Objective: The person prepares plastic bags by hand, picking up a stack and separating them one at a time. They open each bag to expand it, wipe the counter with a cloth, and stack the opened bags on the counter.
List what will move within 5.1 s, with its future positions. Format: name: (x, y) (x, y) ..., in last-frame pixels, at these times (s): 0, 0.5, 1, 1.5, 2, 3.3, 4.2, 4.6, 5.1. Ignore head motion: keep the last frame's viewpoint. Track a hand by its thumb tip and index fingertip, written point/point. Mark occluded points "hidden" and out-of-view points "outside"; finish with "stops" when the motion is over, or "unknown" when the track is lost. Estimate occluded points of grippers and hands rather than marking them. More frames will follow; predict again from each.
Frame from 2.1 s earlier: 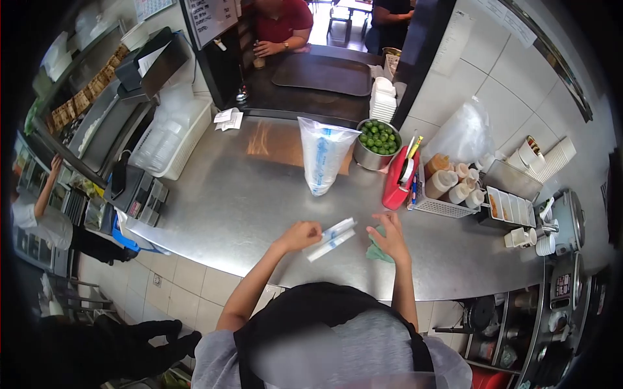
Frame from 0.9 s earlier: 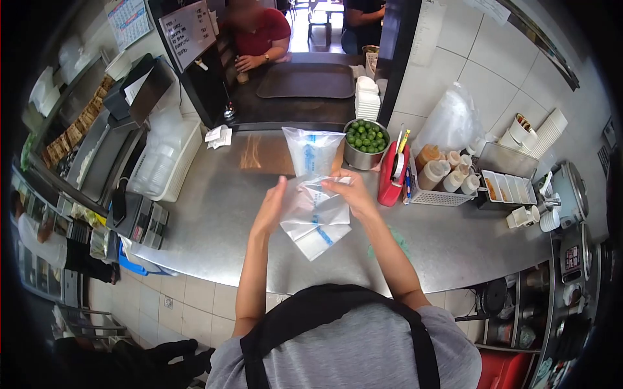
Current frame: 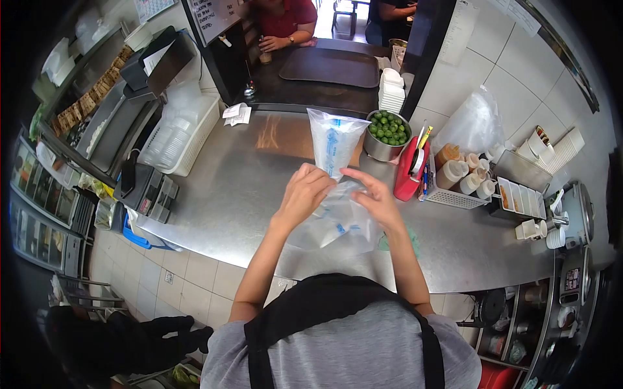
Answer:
clear plastic bag with blue stripe: (336, 217) (325, 219) (329, 222) (328, 225) (342, 221) (353, 227) (342, 133) (338, 129) (337, 139)
left hand: (328, 188)/(330, 183) (315, 182)/(317, 178) (308, 170)/(319, 170) (320, 174)/(322, 178) (323, 191)/(323, 202) (324, 204)/(324, 204) (322, 121)/(323, 114) (318, 150)/(321, 145) (310, 155)/(311, 157)
right hand: (351, 187)/(346, 179) (329, 185)/(327, 171) (335, 185)/(334, 181) (335, 184)/(332, 175) (356, 179)/(350, 188) (347, 199)/(348, 205) (359, 125)/(352, 123) (347, 143)/(349, 144) (354, 157)/(353, 162)

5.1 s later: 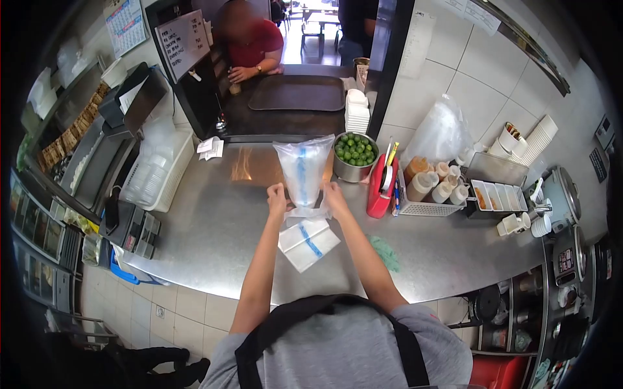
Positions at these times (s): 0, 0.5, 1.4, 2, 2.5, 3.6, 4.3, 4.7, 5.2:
clear plastic bag with blue stripe: (306, 212) (316, 215) (336, 195) (309, 248) (301, 264) (308, 157) (302, 174) (300, 174) (296, 171)
left hand: (281, 184)/(282, 186) (301, 191)/(305, 190) (294, 208)/(299, 211) (310, 224)/(311, 223) (276, 222)/(293, 235) (287, 162)/(287, 157) (287, 190)/(289, 188) (285, 196)/(289, 196) (299, 248)/(294, 236)
right hand: (324, 182)/(324, 187) (323, 189)/(326, 189) (383, 175)/(380, 170) (329, 241)/(332, 234) (334, 240)/(333, 243) (316, 160)/(317, 154) (314, 184)/(316, 184) (318, 181)/(315, 182) (322, 241)/(323, 226)

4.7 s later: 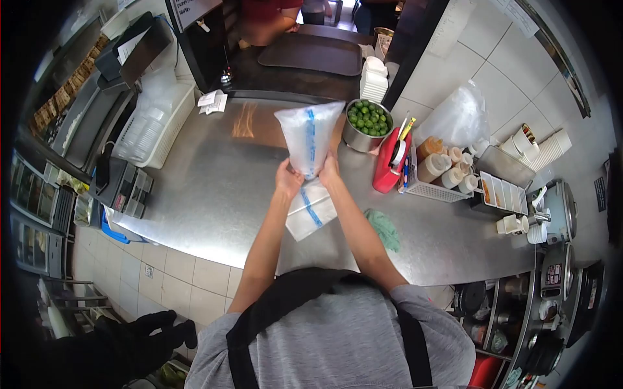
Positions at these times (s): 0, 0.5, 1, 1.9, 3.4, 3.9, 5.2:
stack of flat plastic bags with blue stripe: (311, 209) (310, 217) (292, 216) (285, 215) (289, 219) stops
green cloth: (383, 230) (383, 230) (372, 230) (365, 233) stops
clear plastic bag with blue stripe: hidden hidden hidden hidden (313, 217) (331, 152) (310, 124)
left hand: (289, 159)/(293, 158) (299, 216)/(295, 202) (259, 200)/(251, 191) (263, 207)/(261, 203) (280, 179)/(285, 191) (285, 107)/(291, 107) (308, 171)/(297, 159)
right hand: (326, 146)/(322, 146) (324, 210)/(327, 195) (369, 224)/(376, 203) (353, 206)/(359, 191) (333, 197)/(335, 209) (349, 99)/(344, 103) (345, 152)/(326, 156)

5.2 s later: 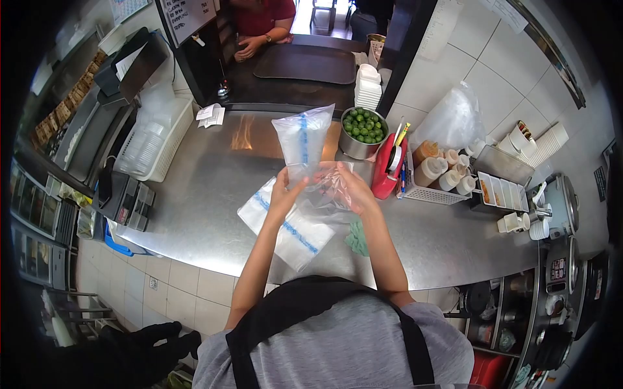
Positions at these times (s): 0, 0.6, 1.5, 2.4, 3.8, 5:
clear plastic bag with blue stripe: (323, 192) (319, 212) (295, 151) (303, 142) (303, 142) hidden
clear plastic bag with blue stripe: hidden hidden hidden hidden (343, 220) (305, 149)
left hand: (305, 181)/(295, 170) (306, 168)/(304, 184) (289, 120)/(289, 123) (271, 207)/(269, 204) (309, 186)/(296, 188) (290, 161)/(284, 158)
right hand: (340, 161)/(322, 166) (329, 205)/(325, 204) (320, 112)/(322, 111) (314, 201)/(312, 199) (316, 206)/(309, 188) (321, 156)/(320, 154)

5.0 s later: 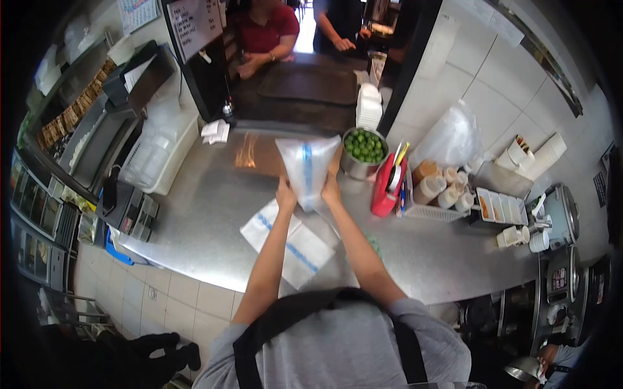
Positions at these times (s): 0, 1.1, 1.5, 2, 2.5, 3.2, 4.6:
clear plastic bag with blue stripe: hidden (324, 229) (319, 254) (319, 207) (310, 170) (307, 172) (304, 167)
left hand: (293, 180)/(287, 177) (318, 201)/(316, 201) (299, 194)/(304, 208) (297, 154)/(305, 147) (292, 177)/(296, 178) (279, 185)/(281, 181) (296, 211)/(290, 202)
right hand: (322, 176)/(322, 173) (331, 214)/(325, 199) (338, 231)/(338, 233) (346, 143)/(345, 144) (321, 167)/(319, 164) (321, 186)/(320, 186) (342, 224)/(343, 215)

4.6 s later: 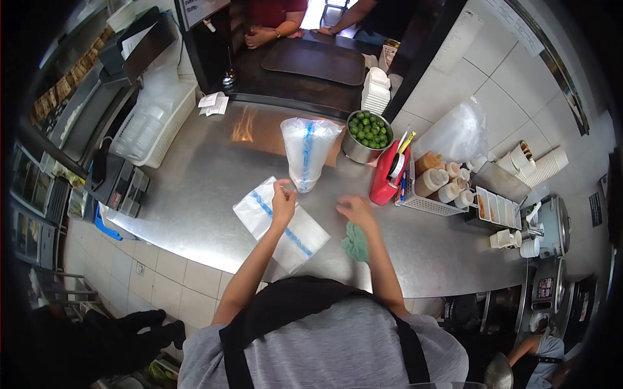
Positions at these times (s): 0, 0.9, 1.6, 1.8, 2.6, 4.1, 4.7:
clear plastic bag with blue stripe: hidden hidden (298, 204) (293, 198) (331, 242) (310, 150) (314, 145)
clear plastic bag with blue stripe: hidden hidden hidden hidden hidden (311, 191) (324, 203)
left hand: (293, 191)/(288, 181) (263, 216)/(261, 214) (266, 192)/(263, 187) (258, 178)/(254, 169) (297, 195)/(302, 214) (285, 162)/(289, 159) (315, 193)/(314, 186)
right hand: (340, 209)/(342, 200) (346, 214)/(353, 201) (365, 188)/(351, 189) (364, 212)/(363, 204) (368, 192)/(350, 208) (321, 159)/(321, 158) (350, 178)/(341, 183)

